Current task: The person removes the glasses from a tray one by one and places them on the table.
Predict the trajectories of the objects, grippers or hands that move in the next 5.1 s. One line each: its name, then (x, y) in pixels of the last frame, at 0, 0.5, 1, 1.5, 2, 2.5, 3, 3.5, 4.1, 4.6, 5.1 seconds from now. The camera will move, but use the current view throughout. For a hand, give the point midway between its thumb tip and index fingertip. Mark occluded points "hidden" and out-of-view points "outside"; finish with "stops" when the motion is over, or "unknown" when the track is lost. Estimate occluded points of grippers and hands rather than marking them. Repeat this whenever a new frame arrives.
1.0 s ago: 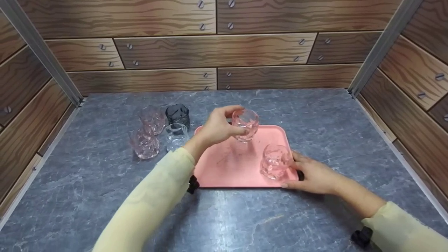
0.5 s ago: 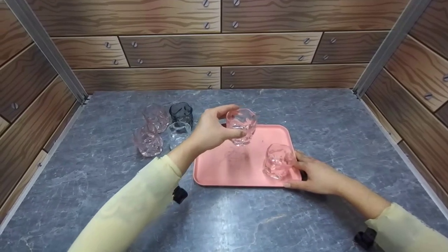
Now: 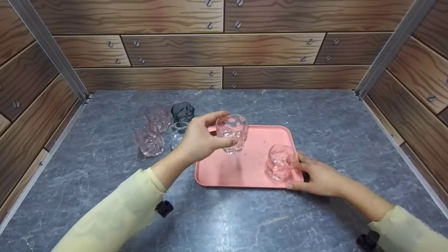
pale pink faceted glass: (232, 133) (211, 137) (186, 147) (178, 157) (177, 161) (178, 164) stops
left hand: (239, 130) (218, 136) (195, 147) (187, 156) (186, 160) (186, 161) (186, 163) (186, 162) (181, 156) (219, 136) (270, 136)

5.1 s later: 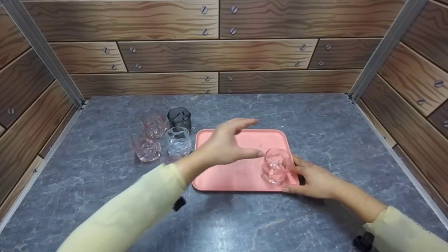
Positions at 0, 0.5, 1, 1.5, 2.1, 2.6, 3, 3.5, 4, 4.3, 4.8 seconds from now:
pink faceted glass: (277, 166) (277, 166) (278, 167) (278, 167) (263, 150) (235, 136) (201, 133) (159, 138) (139, 153) (136, 159) (137, 170)
left hand: (266, 140) (285, 151) (288, 160) (287, 163) (274, 145) (246, 132) (215, 129) (174, 133) (153, 147) (150, 153) (151, 163)

